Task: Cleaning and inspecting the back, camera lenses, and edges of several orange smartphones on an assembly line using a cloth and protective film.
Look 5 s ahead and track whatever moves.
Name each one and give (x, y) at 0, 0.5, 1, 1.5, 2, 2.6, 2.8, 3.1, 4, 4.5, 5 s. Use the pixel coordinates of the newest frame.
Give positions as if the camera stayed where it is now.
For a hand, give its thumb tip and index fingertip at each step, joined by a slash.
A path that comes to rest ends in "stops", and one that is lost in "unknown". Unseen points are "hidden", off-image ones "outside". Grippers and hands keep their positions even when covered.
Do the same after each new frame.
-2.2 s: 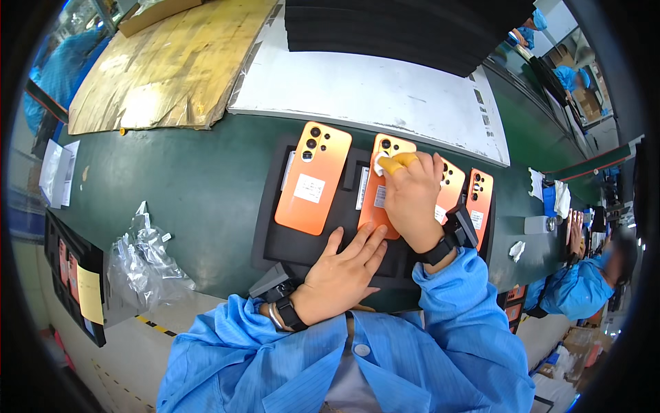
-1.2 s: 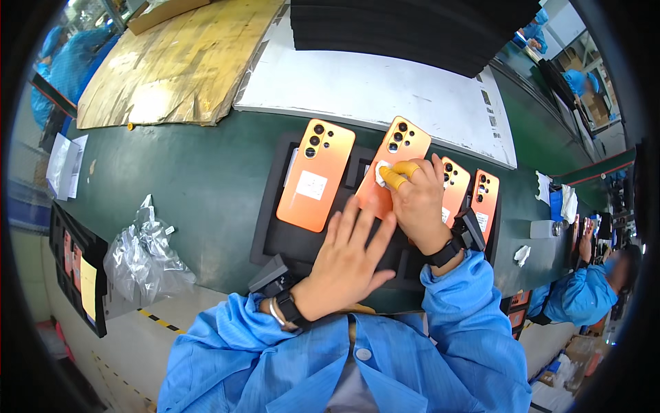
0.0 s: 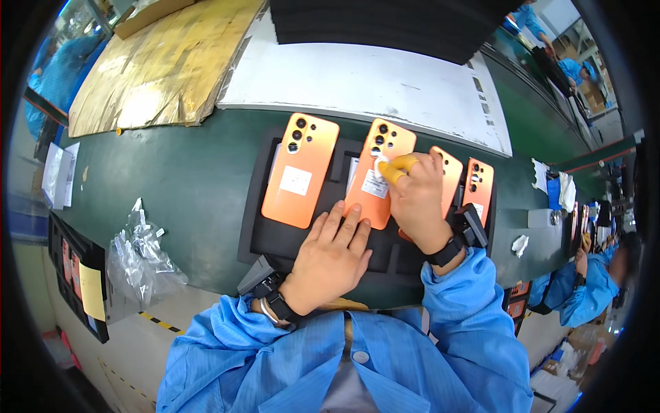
small white cleaning cloth: (381, 165) (447, 177) (405, 182) (417, 170) (421, 177) (420, 181) (416, 144) (413, 180) (442, 169) (453, 170) (449, 173)
left hand: (366, 253)/(366, 222) (418, 289)/(441, 242) (402, 285)/(426, 241) (404, 289)/(429, 245) (405, 290)/(430, 245) (404, 289)/(428, 247) (404, 286)/(427, 244) (411, 289)/(433, 247) (410, 284)/(434, 244) (438, 284)/(460, 246) (438, 286)/(458, 248)
right hand: (394, 178)/(385, 168) (451, 184)/(450, 176) (413, 195)/(407, 184) (423, 182)/(418, 172) (425, 188)/(424, 181) (426, 188)/(422, 180) (424, 160)/(419, 152) (421, 188)/(420, 180) (453, 177)/(453, 171) (463, 179)/(463, 173) (458, 181)/(457, 178)

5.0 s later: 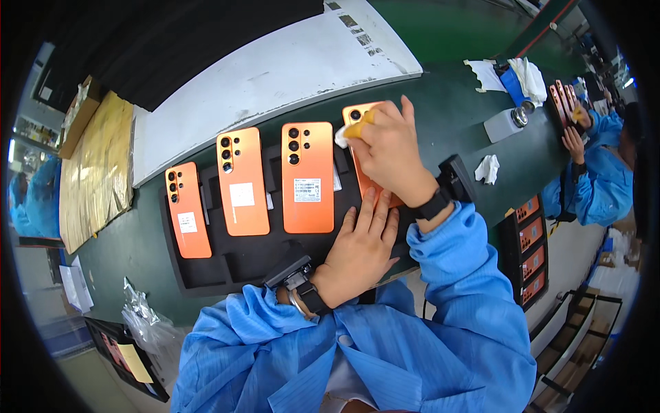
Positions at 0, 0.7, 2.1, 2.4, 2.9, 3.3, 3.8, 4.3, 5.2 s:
small white cleaning cloth: (342, 136) (374, 132) (344, 107) (358, 147) (374, 122) (370, 118) (446, 143) (443, 148) (443, 148)
black foam tray: (283, 219) (283, 219) (283, 219) (283, 219) (283, 219) (283, 219) (283, 219) (294, 204) (285, 238)
orange smartphone: (187, 211) (187, 211) (187, 211) (187, 211) (187, 211) (187, 211) (187, 211) (187, 211) (178, 253)
orange smartphone: (242, 182) (242, 182) (242, 182) (242, 182) (242, 182) (242, 182) (242, 182) (242, 182) (239, 219)
orange smartphone: (307, 178) (307, 178) (307, 178) (307, 178) (307, 178) (307, 178) (307, 178) (307, 178) (309, 209)
orange smartphone: (369, 155) (369, 155) (369, 155) (369, 155) (369, 155) (369, 155) (369, 155) (369, 155) (379, 175)
left hand: (393, 260)/(395, 211) (397, 260)/(397, 213) (396, 258)/(397, 211) (398, 257)/(398, 210) (400, 255)/(398, 210) (400, 256)/(400, 210) (387, 253)/(391, 210) (343, 257)/(342, 215) (162, 224)/(174, 230)
right hand: (357, 140)/(355, 136) (385, 134)/(385, 133) (354, 114)/(355, 111) (368, 153)/(367, 144) (379, 122)/(383, 120) (379, 122)/(384, 120) (448, 150)/(453, 145) (409, 189)/(422, 178) (423, 204)/(434, 190)

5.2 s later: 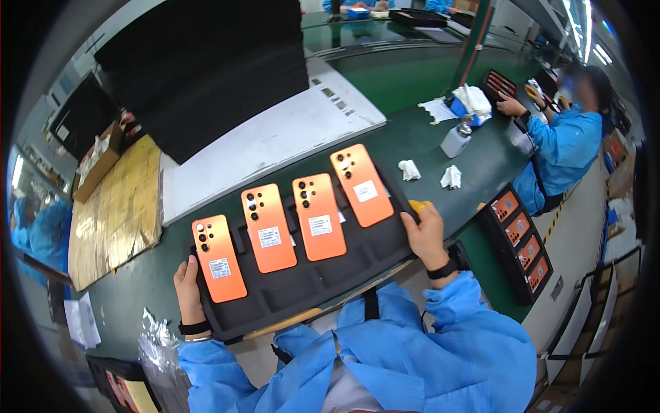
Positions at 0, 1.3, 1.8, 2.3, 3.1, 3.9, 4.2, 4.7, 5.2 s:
black foam tray: (301, 251) (296, 167) (342, 106) (407, 75) (415, 76) stops
orange smartphone: (218, 258) (261, 210) (315, 121) (401, 76) (411, 74) (411, 74) (411, 74) (411, 74) hidden
orange smartphone: (268, 228) (291, 163) (349, 96) (418, 69) (425, 66) (425, 66) (425, 66) (425, 66) hidden
orange smartphone: (319, 217) (317, 126) (373, 80) (432, 64) (437, 60) (437, 60) (437, 60) (437, 60) hidden
orange smartphone: (362, 186) (345, 103) (395, 75) (444, 62) (448, 59) (448, 59) (448, 59) (448, 59) hidden
black foam tray: hidden hidden hidden hidden hidden hidden (186, 17) (253, 233) (279, 260)
orange smartphone with film tab: hidden hidden hidden hidden hidden hidden hidden (152, 258) (203, 293)
orange smartphone with film tab: hidden hidden hidden hidden hidden hidden (124, 47) (198, 238) (244, 273)
orange smartphone with film tab: hidden hidden hidden hidden hidden hidden (175, 15) (260, 223) (290, 250)
orange smartphone with film tab: hidden hidden hidden hidden hidden hidden outside (323, 201) (335, 222)
left hand: (190, 256)/(200, 263) (209, 209)/(223, 204) (271, 108)/(276, 125) (366, 112)/(353, 82) (148, 43)/(141, 13) (146, 30)/(144, 13) (115, 72)/(114, 48) (204, 282)/(196, 280) (284, 321)/(263, 313)
right hand: (404, 215)/(410, 203) (368, 157)/(369, 151) (354, 168)/(354, 159) (351, 172)/(351, 164) (324, 199)/(324, 197) (326, 196)/(324, 195) (328, 190)/(327, 190) (370, 166)/(368, 162) (377, 213)/(374, 206)

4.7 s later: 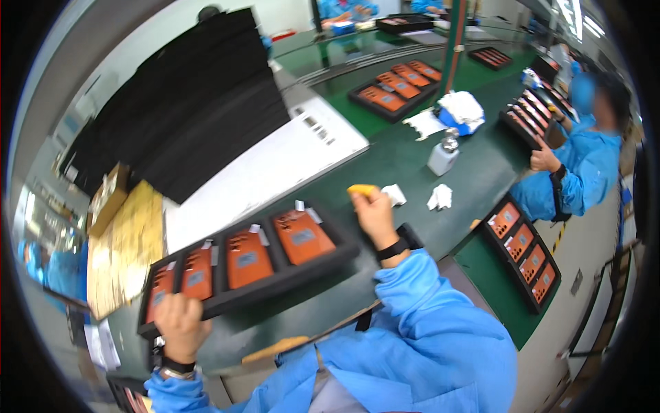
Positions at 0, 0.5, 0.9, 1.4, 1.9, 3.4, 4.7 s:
black foam tray: (245, 266) (269, 290) (261, 301) stops
orange smartphone with film tab: (160, 290) (204, 321) stops
orange smartphone with film tab: (197, 273) (237, 304) (231, 308) stops
orange smartphone with film tab: (249, 258) (275, 283) (266, 284) stops
orange smartphone with film tab: (303, 235) (314, 255) (302, 265) (302, 265) (305, 265) (252, 293) (256, 285)
left hand: (201, 313)/(193, 311) (278, 344)/(258, 337) (307, 297)/(286, 274) (311, 299)/(286, 267) (296, 298)/(263, 256) (308, 316)/(261, 278) (295, 305)/(268, 275)
right hand: (352, 192)/(351, 188) (361, 240)/(360, 233) (350, 261)/(350, 243) (327, 275)/(317, 249) (328, 272)/(314, 238) (292, 284)/(282, 266) (294, 286)/(285, 267)

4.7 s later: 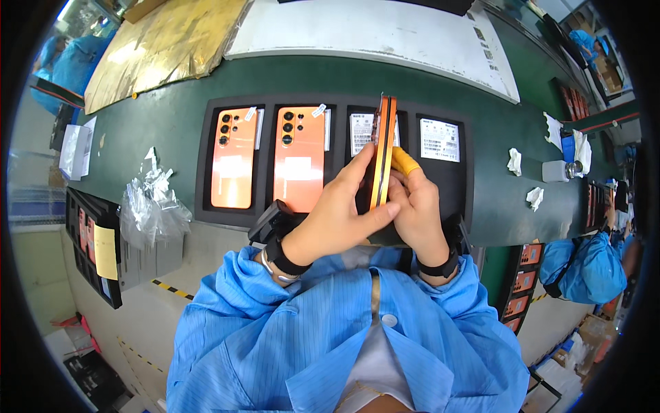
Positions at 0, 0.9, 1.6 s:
orange smartphone with film tab: (379, 155) (391, 131) (382, 149)
orange smartphone with film tab: (389, 155) (407, 135) (398, 153)
left hand: (389, 202)/(372, 144) (380, 186)/(371, 122) (359, 186)/(380, 137)
right hand: (393, 177)/(394, 148) (398, 165)/(402, 132) (408, 186)/(424, 138)

